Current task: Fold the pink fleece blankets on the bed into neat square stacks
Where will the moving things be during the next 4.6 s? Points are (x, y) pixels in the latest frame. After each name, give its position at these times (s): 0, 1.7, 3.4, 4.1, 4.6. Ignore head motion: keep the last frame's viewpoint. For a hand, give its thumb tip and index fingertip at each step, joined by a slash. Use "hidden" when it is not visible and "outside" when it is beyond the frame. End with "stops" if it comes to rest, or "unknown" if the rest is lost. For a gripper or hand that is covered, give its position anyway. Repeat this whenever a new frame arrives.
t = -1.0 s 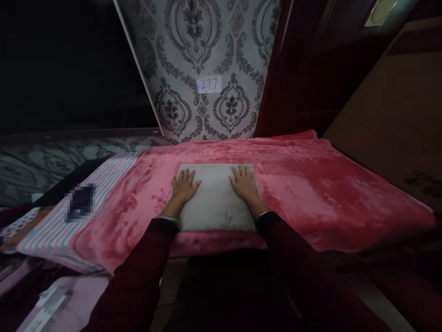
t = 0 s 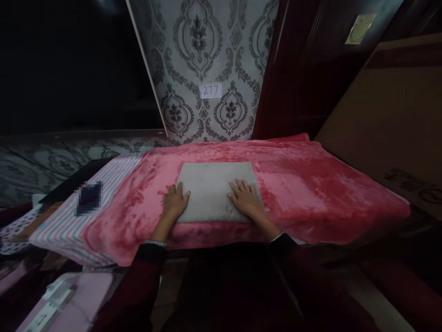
grey folded towel: (216, 191) (222, 190) (241, 181) outside hidden
left hand: (186, 193)/(179, 184) (189, 163)/(187, 163) unknown
right hand: (228, 195)/(229, 184) (255, 179)/(256, 178) (270, 198)/(271, 196) outside outside

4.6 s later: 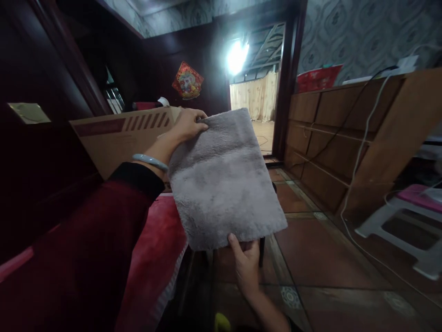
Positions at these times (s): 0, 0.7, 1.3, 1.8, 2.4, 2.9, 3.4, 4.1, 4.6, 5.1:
grey folded towel: (222, 180) (237, 190) (232, 192) stops
right hand: (231, 234)/(241, 224) (232, 217)/(236, 215) (279, 197)/(279, 194) (256, 180)/(261, 181) (259, 176)/(263, 181) (258, 176)/(262, 177) (257, 176)/(261, 178) (256, 175)/(257, 173) (248, 173)/(250, 160) (240, 181)/(241, 169)

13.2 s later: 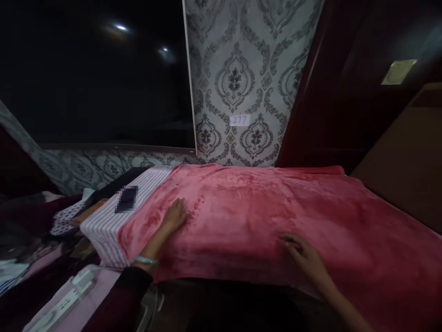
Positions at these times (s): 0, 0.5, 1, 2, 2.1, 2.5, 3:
left hand: (186, 211)/(183, 200) (185, 186)/(181, 185) (183, 166)/(181, 171) (173, 181)/(168, 185) (166, 189)/(161, 193) (147, 206)/(146, 211) (140, 211)/(136, 219)
right hand: (286, 242)/(280, 238) (231, 194)/(227, 195) (229, 196)/(225, 196) (230, 196)/(226, 196) (230, 196)/(227, 196) (227, 244)/(221, 231) (231, 246)/(229, 248)

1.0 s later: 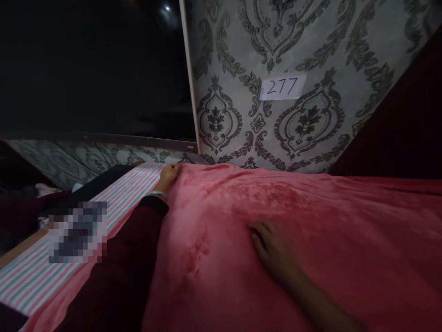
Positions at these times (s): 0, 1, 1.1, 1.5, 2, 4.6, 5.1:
pink fleece blanket: (290, 231) (280, 231) (282, 237) (282, 241) (287, 241) (288, 229) (292, 230)
left hand: (179, 166)/(177, 172) (158, 196)/(152, 200) (145, 212)/(138, 218) (108, 246)/(106, 254) (85, 267)/(75, 286) (181, 160)/(178, 164) (171, 169)/(171, 167)
right hand: (255, 233)/(246, 228) (255, 231)/(247, 228) (256, 230)/(248, 227) outside outside (231, 268)/(230, 275) unknown

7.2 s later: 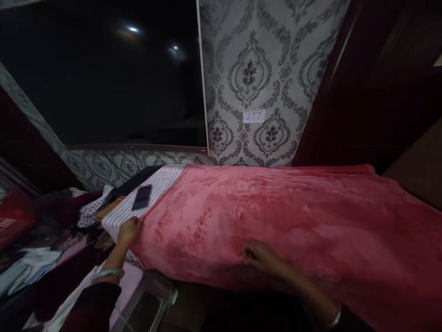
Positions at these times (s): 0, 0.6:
left hand: (142, 218)/(140, 226) (163, 200)/(160, 205)
right hand: (250, 262)/(248, 260) (246, 232)/(244, 234)

